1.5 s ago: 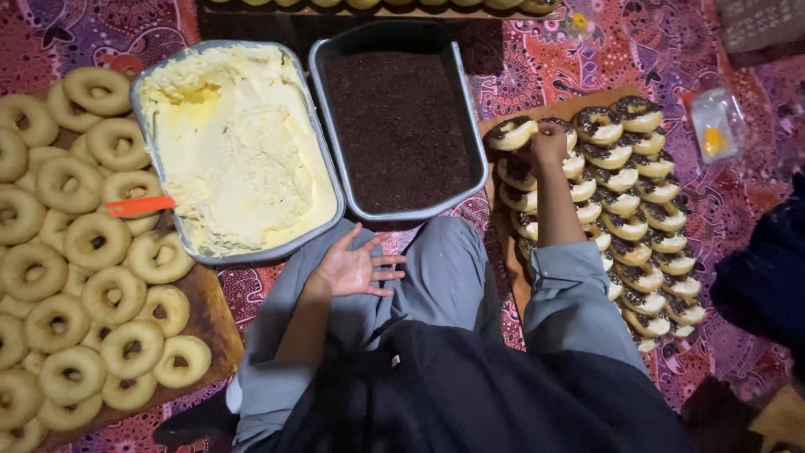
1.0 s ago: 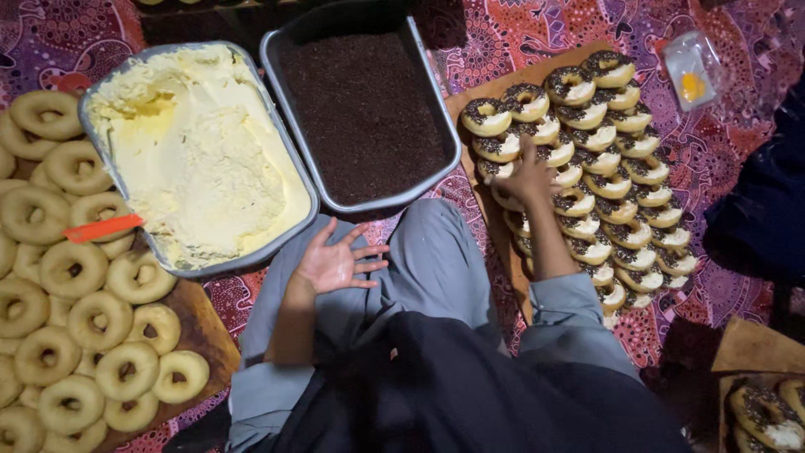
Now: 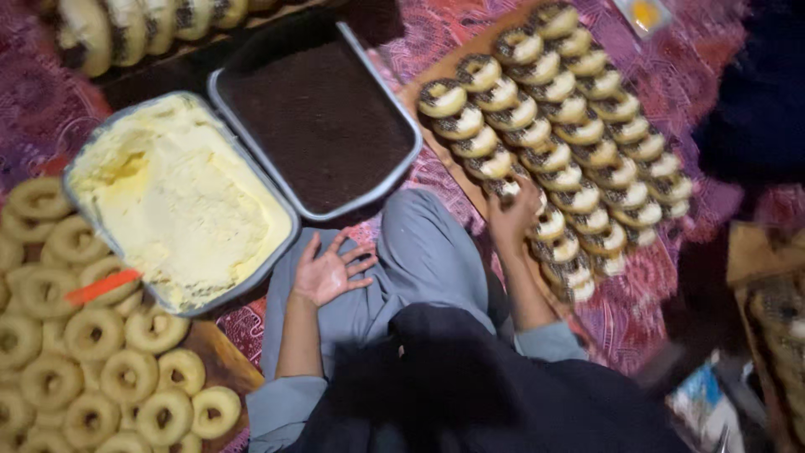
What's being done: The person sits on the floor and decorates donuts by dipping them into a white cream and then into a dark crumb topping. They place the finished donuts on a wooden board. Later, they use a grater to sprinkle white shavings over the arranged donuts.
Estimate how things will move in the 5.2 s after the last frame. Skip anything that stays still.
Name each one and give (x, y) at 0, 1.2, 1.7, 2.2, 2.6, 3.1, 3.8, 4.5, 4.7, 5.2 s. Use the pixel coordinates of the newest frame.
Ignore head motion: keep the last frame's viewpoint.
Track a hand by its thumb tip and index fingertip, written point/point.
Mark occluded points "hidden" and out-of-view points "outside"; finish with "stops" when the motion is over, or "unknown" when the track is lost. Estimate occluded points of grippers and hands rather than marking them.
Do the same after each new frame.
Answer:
wooden board of decorated donuts: (547, 154) (571, 163) (574, 190) (576, 202) stops
pale block of cheese: hidden hidden hidden hidden outside outside outside outside (594, 408) (562, 396)
flat metal hand grater: hidden hidden hidden hidden hidden outside outside (670, 441) (643, 383) (545, 326)
left hand: (313, 231)/(347, 228) (402, 191)/(405, 186) (483, 217)/(484, 225) (313, 271)/(316, 270) (393, 251)/(394, 248) (552, 350)/(559, 336) (573, 391)/(578, 372) (617, 418)/(624, 420) (606, 379)/(614, 395) (526, 334)/(529, 321)
right hand: (493, 199)/(521, 178) (607, 292)/(598, 300) (638, 313)/(632, 313) (628, 348)/(622, 339) (564, 369)/(599, 356) outside outside outside (607, 430)/(609, 394) (582, 401)/(575, 387)

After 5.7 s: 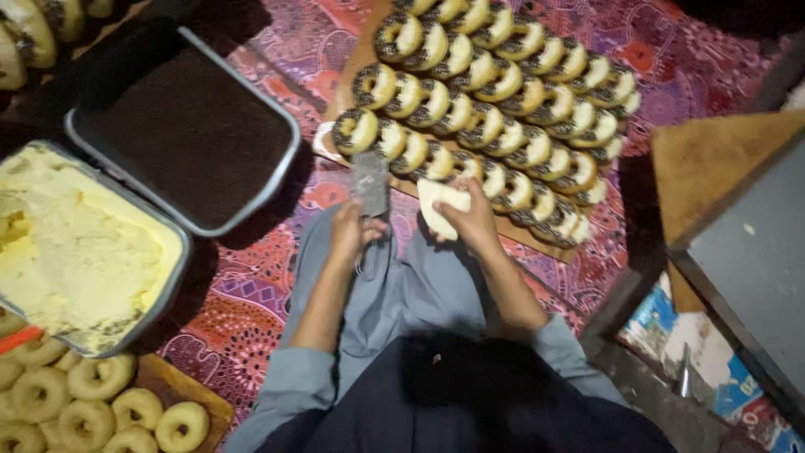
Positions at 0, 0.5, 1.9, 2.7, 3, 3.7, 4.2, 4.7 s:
pale block of cheese: (441, 206) (388, 149) (437, 172) (451, 162) (431, 164) (393, 144) (420, 155) (416, 145)
flat metal hand grater: (370, 184) (379, 157) (419, 208) (438, 190) (419, 183) (386, 176) (410, 214) (415, 167)
left hand: (357, 203)/(368, 202) (384, 180)/(391, 193) (411, 237)/(417, 253) (437, 214)/(436, 228) (428, 221)/(423, 225) (397, 199)/(395, 219) (406, 232)/(409, 244) (421, 196)/(422, 212)
right hand: (438, 206)/(451, 190) (383, 147)/(394, 134) (433, 169)/(446, 159) (449, 164)/(462, 150) (428, 164)/(441, 150) (383, 149)/(392, 136) (417, 155)/(430, 145) (415, 151)/(423, 139)

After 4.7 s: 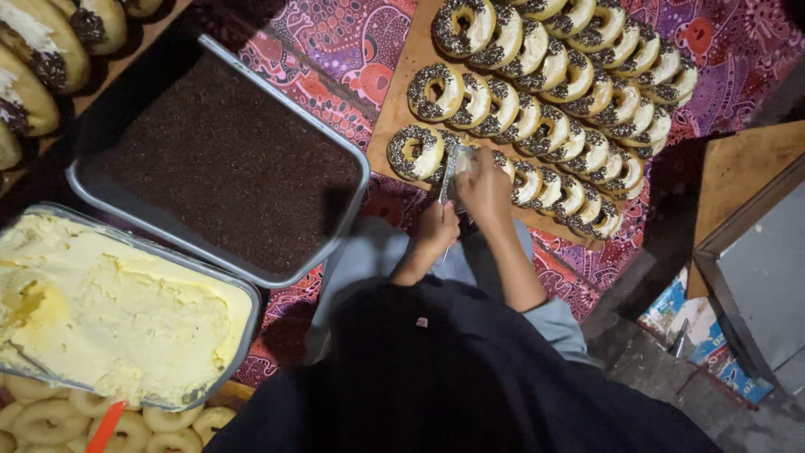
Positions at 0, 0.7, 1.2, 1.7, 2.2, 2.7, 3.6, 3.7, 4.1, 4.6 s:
pale block of cheese: (467, 164) (516, 195) (484, 162) (534, 197) (489, 165) (520, 181) (549, 190) (540, 191) (529, 175) (572, 212)
flat metal hand grater: (452, 174) (481, 206) (471, 205) (483, 229) (472, 174) (477, 229) (500, 212) (508, 197) (505, 205) (549, 203)
left hand: (453, 203)/(452, 222) (477, 233)/(470, 246) (470, 226)/(470, 239) (477, 256)/(470, 269) (472, 203)/(474, 221) (469, 256)/(466, 267) (490, 240)/(484, 248) (501, 221)/(495, 229) (499, 231)/(496, 240) (540, 226)/(541, 233)
right hand: (465, 171)/(476, 157) (512, 192)/(527, 179) (486, 169)/(496, 154) (532, 196)/(545, 184) (490, 171)/(494, 156) (519, 183)/(528, 170) (546, 190)/(557, 180) (539, 194)/(551, 183) (529, 177)/(538, 166) (570, 209)/(587, 199)

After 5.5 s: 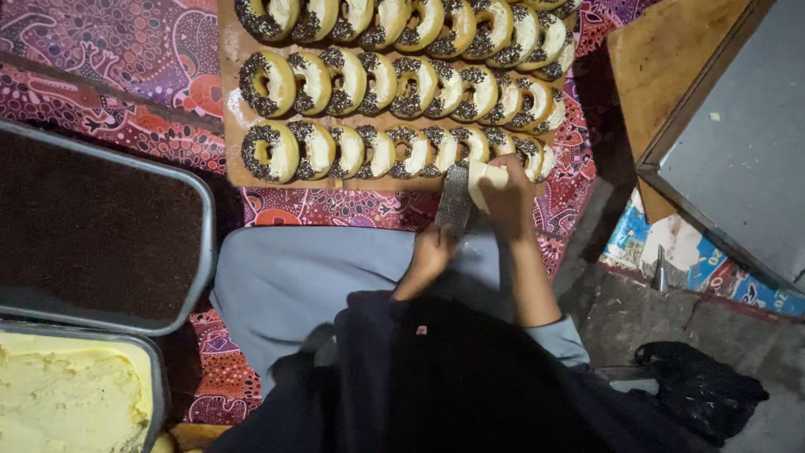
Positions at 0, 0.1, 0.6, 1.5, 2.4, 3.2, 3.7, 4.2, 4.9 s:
pale block of cheese: (487, 182) (492, 182) (480, 149) (556, 185) (516, 177) (541, 183) (562, 182) (558, 181) (572, 193)
flat metal hand grater: (455, 199) (461, 196) (469, 161) (474, 173) (495, 177) (518, 174) (514, 224) (527, 179) (525, 217)
left hand: (448, 224)/(447, 238) (454, 220)/(454, 231) (468, 189)/(470, 194) (462, 204)/(463, 218) (489, 205)/(490, 218) (514, 200)/(514, 206) (498, 248)/(489, 255) (524, 207)/(522, 210) (513, 243)/(504, 249)
right hand: (484, 180)/(492, 167) (490, 177)/(497, 166) (485, 155)/(487, 140) (551, 183)/(564, 171) (511, 178)/(520, 165) (542, 179)/(549, 173) (559, 176)/(568, 165) (554, 176)/(563, 168) (571, 188)/(581, 179)

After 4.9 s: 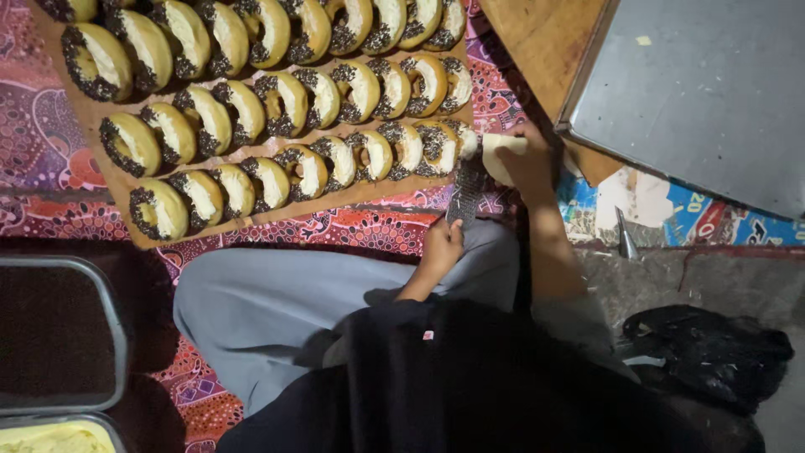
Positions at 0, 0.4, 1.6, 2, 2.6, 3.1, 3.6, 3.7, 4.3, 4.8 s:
pale block of cheese: (502, 156) (480, 157) (552, 238) (407, 256) (97, 195) (111, 155) (129, 152) (138, 140) (162, 137) (187, 116)
flat metal hand grater: (467, 191) (464, 159) (380, 251) (252, 293) (149, 178) (170, 187) (174, 159) (177, 169) (200, 133) (240, 176)
left hand: (459, 223)/(455, 230) (468, 188)/(464, 203) (385, 290)/(392, 300) (275, 323)/(289, 330) (174, 205)/(194, 222) (185, 211)/(204, 223) (197, 185)/(220, 204) (189, 186)/(213, 202) (221, 169)/(237, 181) (247, 211)/(264, 220)
right hand: (499, 151)/(507, 139) (480, 153)/(486, 143) (575, 234)/(574, 226) (422, 254)/(414, 229) (95, 195)/(79, 169) (110, 150)/(97, 126) (133, 156)/(120, 130) (141, 142)/(128, 118) (162, 135)/(152, 111) (185, 118)/(177, 91)

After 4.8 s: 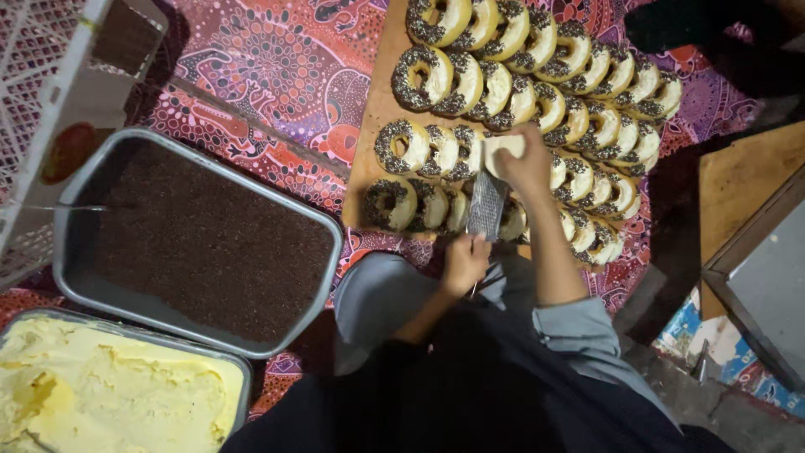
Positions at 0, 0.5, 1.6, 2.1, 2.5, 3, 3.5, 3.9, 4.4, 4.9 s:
pale block of cheese: (503, 152) (494, 159) (575, 184) (562, 166) (592, 185) (616, 184) (605, 181) (655, 210) (669, 217) (608, 183)
flat metal hand grater: (487, 204) (488, 199) (536, 203) (543, 221) (567, 189) (583, 221) (579, 225) (599, 215) (609, 223) (574, 216)
left hand: (482, 233)/(480, 243) (490, 222)/(485, 228) (529, 236)/(525, 247) (541, 249)/(535, 260) (569, 213)/(556, 223) (575, 251)/(572, 260) (578, 253)/(573, 259) (592, 245)/(582, 252) (595, 253)/(591, 254) (579, 229)/(572, 239)
right hand: (502, 153)/(510, 133) (499, 159)/(511, 137) (575, 183)/(590, 168) (565, 168)/(569, 152) (595, 186)/(608, 172) (615, 184)/(626, 172) (607, 184)/(618, 171) (654, 206)/(668, 198) (664, 212)/(680, 206) (610, 181)/(620, 168)

